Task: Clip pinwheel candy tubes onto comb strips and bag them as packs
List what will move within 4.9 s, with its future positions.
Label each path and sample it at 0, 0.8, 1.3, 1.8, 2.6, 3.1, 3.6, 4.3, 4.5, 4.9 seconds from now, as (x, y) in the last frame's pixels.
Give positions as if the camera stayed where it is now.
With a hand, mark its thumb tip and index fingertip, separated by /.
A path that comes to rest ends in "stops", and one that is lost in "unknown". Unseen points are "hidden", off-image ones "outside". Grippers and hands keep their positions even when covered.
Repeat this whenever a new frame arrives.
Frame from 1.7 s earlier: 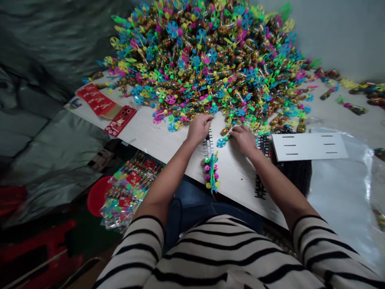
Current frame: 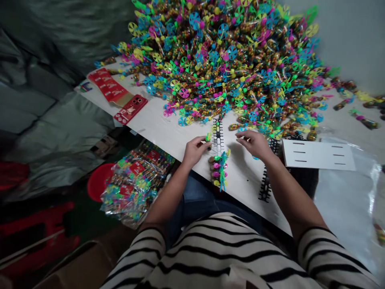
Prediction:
green-capped pinwheel candy tube: (206, 140) (213, 151) (215, 150) (215, 150) (215, 150) (215, 150) hidden hidden hidden hidden
candy tube with blue pinwheel: (244, 135) (223, 154) hidden hidden hidden hidden hidden hidden hidden hidden
candy tube with green pinwheel: hidden hidden (248, 107) (246, 111) (241, 122) (249, 129) (221, 150) (217, 149) stops
left hand: (211, 144)/(210, 141) (211, 153)/(216, 148) (207, 153)/(213, 148) (209, 152)/(213, 147) (220, 135)/(221, 122) (213, 139)/(214, 136) (214, 144)/(213, 149) (207, 123)/(208, 130) (205, 90)/(209, 90) (221, 60)/(221, 63)
right hand: (238, 141)/(235, 139) (218, 149)/(220, 151) (245, 106)/(246, 106) unknown

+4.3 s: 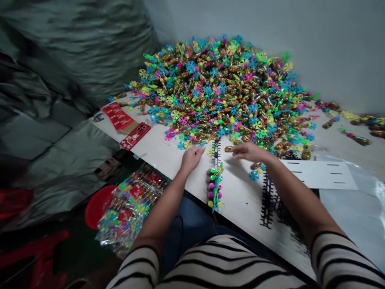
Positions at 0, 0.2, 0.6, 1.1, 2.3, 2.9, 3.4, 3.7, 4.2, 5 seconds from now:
candy tube with pink pinwheel: hidden hidden (210, 92) (200, 93) (211, 163) (215, 167) stops
yellow-capped pinwheel candy tube: hidden hidden (239, 80) (242, 68) (224, 165) (222, 168) hidden hidden hidden hidden
candy tube with yellow pinwheel: hidden hidden hidden hidden hidden hidden hidden hidden (217, 130) (201, 135)
left hand: (205, 147)/(206, 153) (202, 118)/(206, 118) (216, 93)/(215, 94) (209, 98)/(208, 101) (211, 167)/(214, 163) (213, 171)/(216, 165) (207, 169)/(213, 155) (212, 125)/(219, 123) (217, 130)/(224, 131) (203, 135)/(205, 136)
right hand: (233, 158)/(230, 153) (241, 117)/(241, 118) (237, 78)/(237, 83) (235, 70)/(234, 75) (222, 169)/(223, 166) (222, 170)/(220, 169) (231, 164)/(229, 161) (246, 127)/(240, 120) (234, 131)/(229, 129) (234, 131)/(233, 128)

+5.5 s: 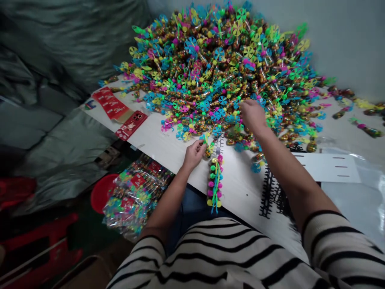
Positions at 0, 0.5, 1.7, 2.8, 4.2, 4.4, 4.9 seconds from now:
candy tube with yellow pinwheel: (204, 144) (206, 150) (213, 154) (218, 156) (218, 156) hidden hidden
candy tube with blue pinwheel: (244, 108) hidden (225, 156) hidden hidden hidden hidden
pink-capped candy tube with blue pinwheel: hidden hidden hidden (200, 140) (205, 146) (210, 148) (216, 149)
pink-capped pinwheel candy tube: hidden hidden hidden (241, 137) (248, 136) (230, 148) (228, 149)
left hand: (206, 145)/(206, 144) (207, 152)/(208, 149) (213, 158)/(216, 151) (200, 145)/(207, 141) (206, 147)/(206, 143) (211, 150)/(212, 144) (214, 152)/(219, 146)

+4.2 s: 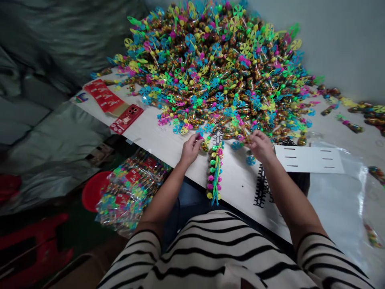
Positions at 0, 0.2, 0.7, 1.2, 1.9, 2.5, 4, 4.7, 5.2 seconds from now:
pink-capped candy tube with blue pinwheel: (202, 139) (207, 141) (213, 142) (214, 142) (212, 145) (212, 145) hidden hidden hidden
pink-capped pinwheel candy tube: (244, 128) (226, 141) (224, 142) (222, 144) hidden hidden hidden hidden hidden
pink-capped pinwheel candy tube: hidden hidden hidden hidden hidden (207, 108) (210, 141) (212, 138) (212, 138)
yellow-capped candy tube with pink pinwheel: hidden hidden hidden hidden (232, 138) (252, 128) (220, 142) hidden hidden
left hand: (203, 140)/(203, 136) (207, 143)/(209, 138) (211, 145)/(216, 139) (211, 145)/(217, 139) (204, 146)/(203, 137) (210, 109)/(213, 109) (210, 143)/(213, 138) (204, 121)/(209, 120) (206, 112)/(209, 115)
right hand: (248, 135)/(252, 136) (231, 151)/(230, 144) (223, 150)/(223, 144) (220, 149)/(219, 148) (233, 139)/(229, 137) (248, 132)/(246, 129) (219, 142)/(216, 140) (243, 122)/(237, 119) (248, 121)/(244, 119)

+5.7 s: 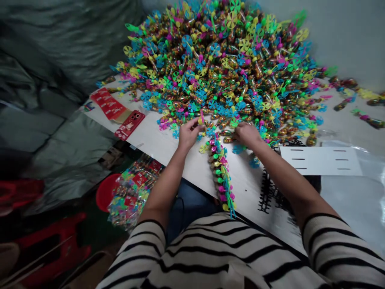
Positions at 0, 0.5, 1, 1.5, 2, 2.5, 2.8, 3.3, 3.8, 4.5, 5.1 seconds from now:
black comb strip: (220, 173) (220, 173) (220, 173) (220, 173) (220, 173) (220, 173) (220, 173) (222, 177) (221, 181) (221, 181) (222, 194)
yellow-capped candy tube with pink pinwheel: (200, 123) (210, 138) (213, 137) (212, 137) (209, 136) (209, 136) (213, 136) (215, 138) (217, 141) hidden hidden
gold pinwheel candy tube: (237, 128) (234, 141) (233, 135) (278, 130) hidden hidden hidden hidden hidden hidden hidden
gold candy tube with blue pinwheel: hidden hidden hidden (233, 139) (233, 139) (238, 127) (232, 138) (225, 139) hidden hidden hidden
white slotted backing card: (320, 161) (320, 161) (320, 161) (320, 161) (320, 161) (320, 161) (320, 161) (320, 161) (320, 161) (330, 156) (227, 188)
left hand: (203, 125)/(203, 119) (210, 141)/(212, 134) (211, 141)/(214, 135) (211, 142)/(213, 135) (210, 142)/(211, 135) (210, 141)/(212, 134) (212, 140)/(215, 134) (213, 143)/(218, 137) (213, 148)/(215, 137) (201, 167)/(205, 164) (214, 175)/(212, 164)
right hand: (235, 135)/(237, 134) (236, 142)/(229, 140) (229, 137)/(228, 137) (277, 130)/(278, 123) (260, 144)/(257, 143) (241, 136)/(237, 129) (237, 137)/(234, 138) (223, 142)/(222, 143) (241, 145)/(236, 134) (315, 179)/(298, 169) (238, 207)/(228, 210)

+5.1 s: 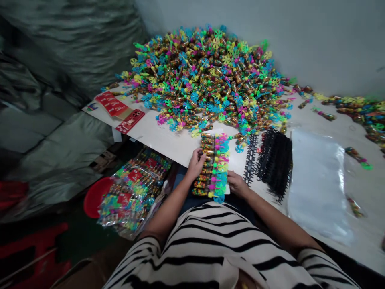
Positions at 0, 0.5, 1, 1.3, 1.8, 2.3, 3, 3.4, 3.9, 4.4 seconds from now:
clear plastic bag: (317, 183) (317, 183) (303, 171) (291, 161) (225, 150) (226, 146) (212, 86) (207, 110) (207, 110) (204, 114)
left hand: (204, 155)/(203, 149) (207, 157)/(200, 146) (198, 147)/(195, 140) (232, 163)/(233, 144) (218, 147)/(218, 149) (214, 150)/(210, 146) (189, 105)/(187, 113) (200, 135)/(201, 136) (198, 133)/(200, 136) (191, 137)/(194, 137)
right hand: (225, 182)/(217, 185) (268, 180)/(262, 175) unknown

